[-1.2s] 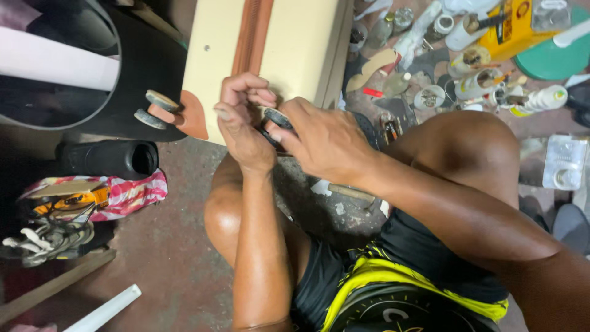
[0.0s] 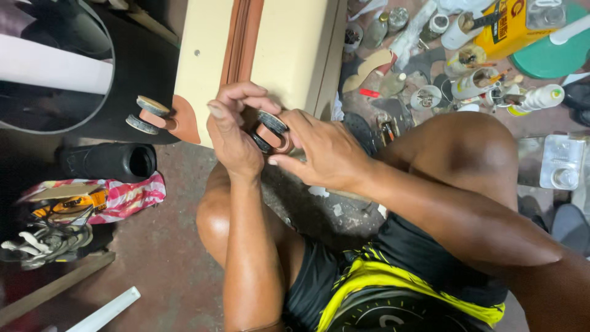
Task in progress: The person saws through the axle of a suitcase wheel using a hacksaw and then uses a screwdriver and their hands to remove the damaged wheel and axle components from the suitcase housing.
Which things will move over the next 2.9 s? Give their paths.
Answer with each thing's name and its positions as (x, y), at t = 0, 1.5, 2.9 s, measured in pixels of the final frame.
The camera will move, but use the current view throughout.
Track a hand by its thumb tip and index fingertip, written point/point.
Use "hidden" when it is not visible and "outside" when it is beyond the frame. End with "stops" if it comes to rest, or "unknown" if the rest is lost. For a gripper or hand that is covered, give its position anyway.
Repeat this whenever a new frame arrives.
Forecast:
right hand: (275, 162)/(279, 117) (273, 157)/(273, 116) (271, 146)/(270, 108)

